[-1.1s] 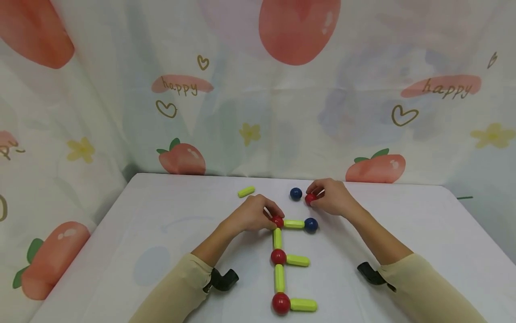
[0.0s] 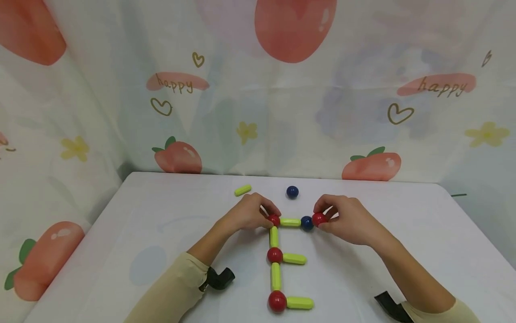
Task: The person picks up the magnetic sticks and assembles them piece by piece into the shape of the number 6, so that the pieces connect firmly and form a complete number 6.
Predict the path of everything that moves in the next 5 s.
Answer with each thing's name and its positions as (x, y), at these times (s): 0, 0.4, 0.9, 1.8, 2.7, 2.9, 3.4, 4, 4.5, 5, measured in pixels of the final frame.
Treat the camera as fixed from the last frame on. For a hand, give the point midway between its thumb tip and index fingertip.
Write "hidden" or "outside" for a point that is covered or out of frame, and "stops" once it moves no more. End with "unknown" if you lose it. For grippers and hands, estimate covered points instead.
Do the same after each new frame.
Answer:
red magnetic ball: (319, 219) (317, 240) (314, 254) stops
right hand: (324, 221) (322, 242) (317, 256) (311, 261) (310, 257) (311, 255) (313, 257) (313, 257) (316, 231) (313, 221)

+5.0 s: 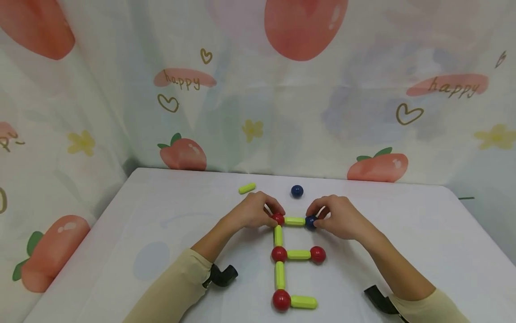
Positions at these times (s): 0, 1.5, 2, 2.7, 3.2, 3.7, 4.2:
yellow-green magnetic stick: (248, 188) (250, 187) (251, 187) (263, 198) (281, 216) (305, 246) (318, 270)
left hand: (290, 220) (262, 185) (260, 185) (274, 195) (293, 212) (316, 241) (328, 263)

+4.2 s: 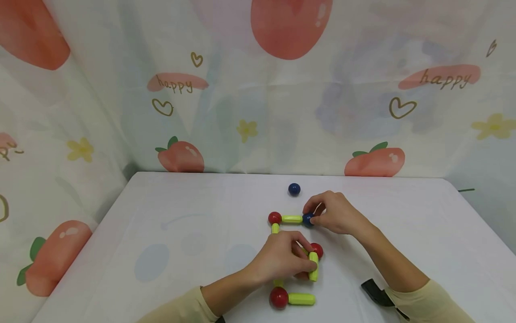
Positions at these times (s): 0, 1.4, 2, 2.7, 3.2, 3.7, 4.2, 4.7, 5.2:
left hand: (323, 259) (325, 267) (320, 262) (286, 214) (286, 217) stops
right hand: (316, 217) (316, 217) (316, 217) (316, 218) (316, 218) (313, 211) (301, 190) stops

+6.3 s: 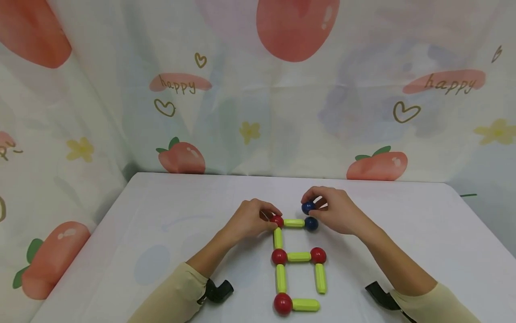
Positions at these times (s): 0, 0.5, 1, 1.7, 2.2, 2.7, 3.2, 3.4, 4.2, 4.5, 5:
blue magnetic ball: (308, 207) (313, 221) (315, 237) (319, 265) (322, 284) (323, 296) (322, 297) (322, 298) (324, 300) stops
right hand: (315, 208) (319, 222) (321, 238) (323, 267) (327, 286) (329, 297) (329, 300) (329, 301) (329, 303) (329, 305) (324, 274)

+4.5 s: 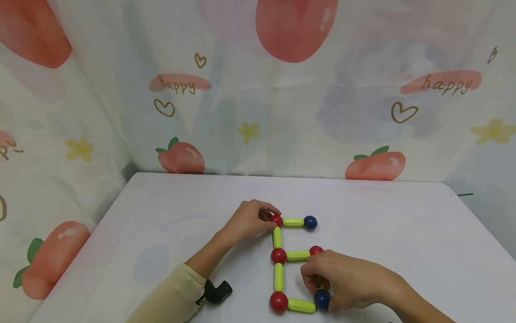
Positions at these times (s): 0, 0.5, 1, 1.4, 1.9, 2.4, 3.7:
left hand: (287, 220) (284, 220) (290, 283) (292, 303) stops
right hand: (328, 303) (322, 273) (320, 253) stops

